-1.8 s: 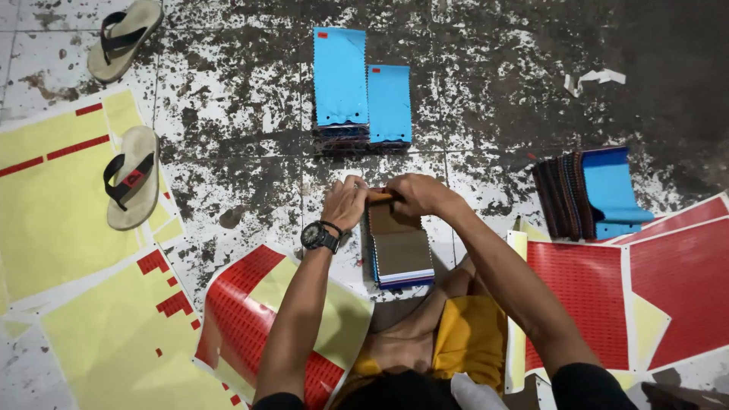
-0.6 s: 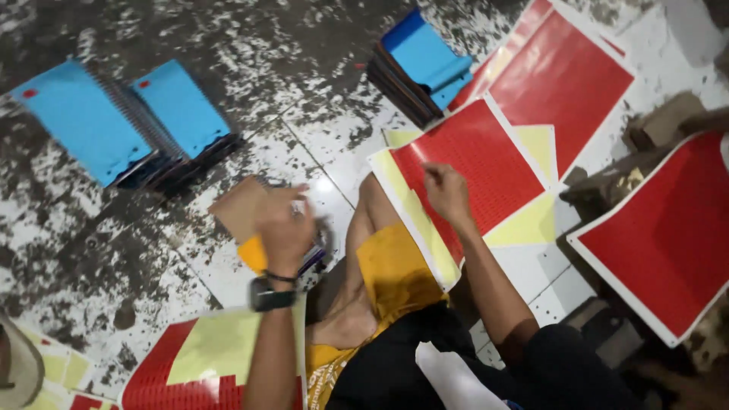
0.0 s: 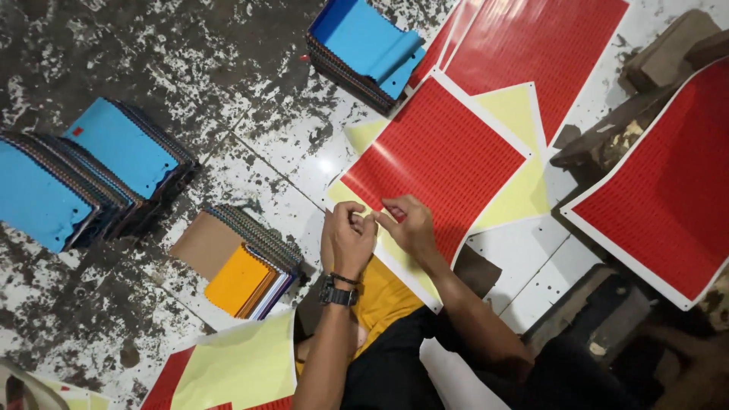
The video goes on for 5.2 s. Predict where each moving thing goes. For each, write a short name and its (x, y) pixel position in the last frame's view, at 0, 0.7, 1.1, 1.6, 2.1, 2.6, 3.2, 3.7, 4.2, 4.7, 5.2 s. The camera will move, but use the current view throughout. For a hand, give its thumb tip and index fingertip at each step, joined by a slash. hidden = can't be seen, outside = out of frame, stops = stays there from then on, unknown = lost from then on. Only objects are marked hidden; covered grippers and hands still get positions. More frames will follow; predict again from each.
small red sticker: hidden hidden hidden hidden hidden hidden hidden (335, 239) (333, 241) (309, 249) (209, 339)
left hand: (370, 218)/(361, 211) (367, 214)/(364, 207) (372, 215)/(354, 195) (364, 218)/(345, 193) (358, 213)/(333, 193) (359, 209)/(334, 188) (327, 197)/(308, 183) (311, 204)/(304, 187) (312, 207)/(309, 189) (275, 221)/(275, 206) (159, 305)/(196, 292)
right hand: (375, 217)/(383, 201) (372, 213)/(379, 199) (378, 218)/(378, 200) (367, 211)/(371, 204) (365, 205)/(376, 194) (372, 206)/(375, 189) (352, 221)/(357, 216) (356, 203)/(369, 187) (357, 203)/(364, 199) (314, 249)/(333, 218) (199, 299)/(191, 300)

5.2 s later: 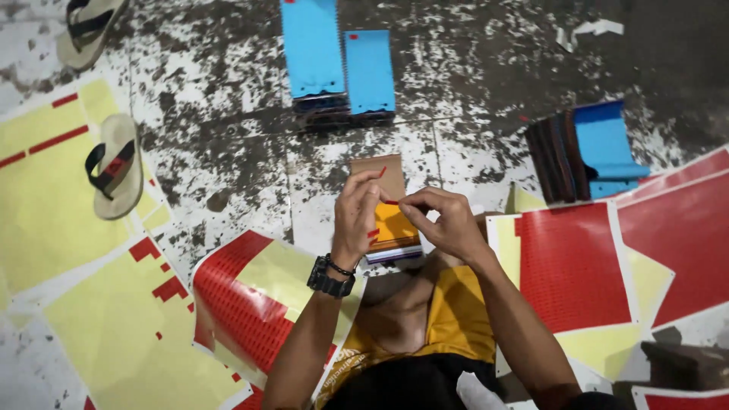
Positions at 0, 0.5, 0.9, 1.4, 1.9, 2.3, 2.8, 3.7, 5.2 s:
small red sticker: (391, 202) (373, 196) (356, 170) hidden hidden hidden hidden hidden hidden
small red sticker: (374, 233) (359, 226) hidden hidden hidden hidden hidden hidden hidden
small red sticker: (372, 240) (357, 233) hidden hidden hidden hidden hidden hidden hidden
left hand: (375, 188)/(388, 201) (354, 188)/(368, 201) (341, 185)/(345, 180) (346, 189)/(354, 173) (332, 186)/(334, 166) (345, 182)/(351, 161) (336, 183)/(344, 168) (336, 183)/(348, 168) (345, 184)/(353, 175)
right hand: (404, 208)/(398, 203) (384, 201)/(383, 200) (363, 176)/(367, 176) (366, 182)/(368, 179) (362, 172)/(367, 170) (364, 180)/(364, 178) (367, 175)/(368, 179) (370, 170)/(373, 169) (371, 171)/(368, 163)

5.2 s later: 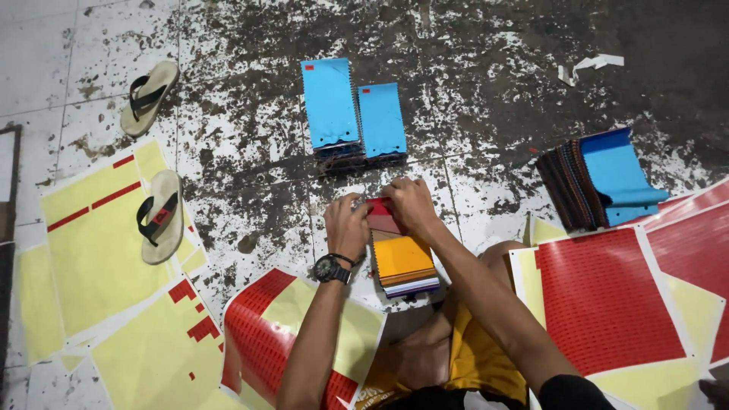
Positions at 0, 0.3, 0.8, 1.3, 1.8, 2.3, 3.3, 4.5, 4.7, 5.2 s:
small red sticker: hidden hidden (355, 230) (361, 230) hidden hidden (372, 223) hidden hidden hidden
small red sticker: hidden hidden (355, 236) (359, 236) hidden hidden (371, 230) hidden hidden hidden
left hand: (362, 219)/(369, 210) (346, 217)/(355, 207) (359, 210)/(364, 195) (364, 209)/(369, 196) (364, 220)/(372, 207) (358, 222)/(367, 209) (372, 192)/(374, 186) (361, 219)/(369, 210) (350, 217)/(362, 205) (349, 209)/(358, 199)
right hand: (386, 205)/(383, 198) (386, 200)/(387, 201) (385, 214)/(382, 211) (382, 217)/(381, 215) (379, 209)/(378, 210) (380, 201)/(386, 204) (379, 225)/(375, 225) (384, 204)/(385, 199) (381, 199)/(386, 203) (379, 199)/(384, 205)

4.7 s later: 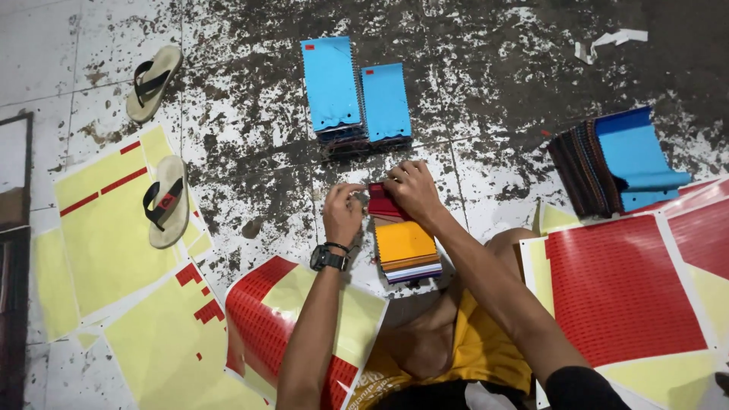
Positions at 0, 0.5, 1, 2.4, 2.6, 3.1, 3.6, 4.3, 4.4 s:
left hand: (351, 202)/(364, 189) (350, 194)/(360, 183) (363, 175)/(367, 170) (364, 206)/(374, 194) (355, 200)/(365, 189) (370, 186)/(380, 185) (365, 178)/(377, 171) (382, 205)/(388, 197) (382, 205)/(390, 195)
right hand: (384, 183)/(389, 188) (381, 183)/(387, 189) (378, 213)/(375, 211) (389, 186)/(393, 190) (385, 186)/(393, 192) (393, 224)/(380, 186) (392, 198)/(390, 185) (403, 268)/(401, 253) (400, 279)/(397, 251)

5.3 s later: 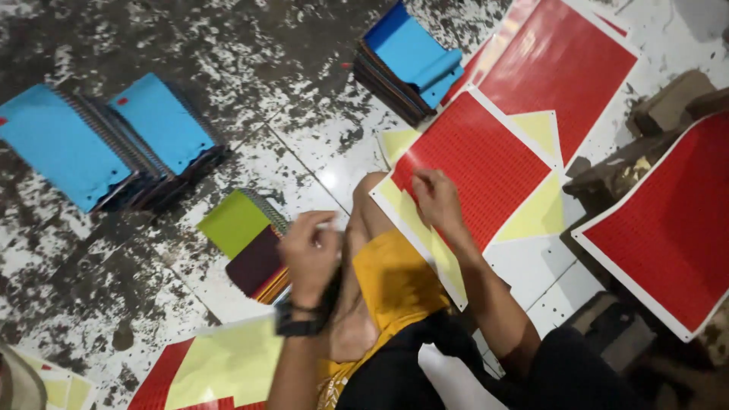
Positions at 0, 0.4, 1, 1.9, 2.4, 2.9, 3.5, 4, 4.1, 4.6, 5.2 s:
multicolored fabric swatch book: (247, 245) (247, 245) (247, 245) (247, 245) (247, 245) (247, 245) (247, 245) (247, 245) (247, 245) (269, 244) (273, 242)
sheet of red stickers: (469, 182) (467, 176) (470, 175) (468, 175) (470, 177) (471, 175) (475, 168) stops
small red sticker: hidden hidden hidden hidden hidden hidden (288, 238) (244, 251) (231, 232) (210, 226) hidden
left hand: (328, 228)/(337, 217) (392, 202)/(386, 195) (390, 193)/(389, 189) (384, 194)/(363, 171) (385, 196)/(360, 172) (382, 204)/(354, 181) (256, 248)/(286, 239) (211, 268)/(227, 257) (192, 271)/(197, 265) (203, 254)/(206, 245) (210, 248)/(210, 232)
right hand: (413, 179)/(414, 171) (394, 199)/(401, 186) (395, 189)/(403, 175) (388, 190)/(394, 182) (391, 177)/(395, 171) (391, 189)/(392, 179) (300, 243)/(295, 237) (253, 249)/(253, 244) (241, 233)/(241, 228) (220, 229)/(222, 226) (232, 215)/(227, 210)

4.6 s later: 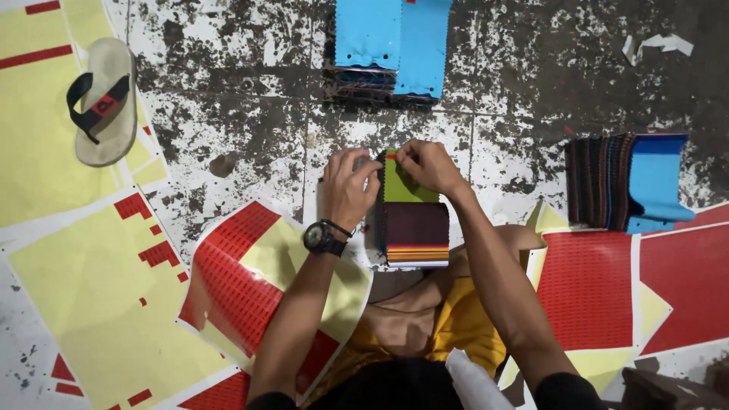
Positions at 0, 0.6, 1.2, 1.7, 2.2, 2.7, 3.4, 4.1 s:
left hand: (369, 172)/(377, 168) (377, 172)/(389, 160) (376, 169)/(393, 144) (364, 162)/(383, 150) (375, 161)/(391, 158) (363, 161)/(377, 140) (370, 163)/(381, 146) (364, 166)/(379, 157)
right hand: (398, 166)/(397, 164) (403, 161)/(405, 153) (402, 167)/(400, 162) (401, 161)/(400, 162) (409, 160)/(408, 144) (409, 156)/(411, 156) (401, 186)/(403, 173) (399, 162)/(397, 164)

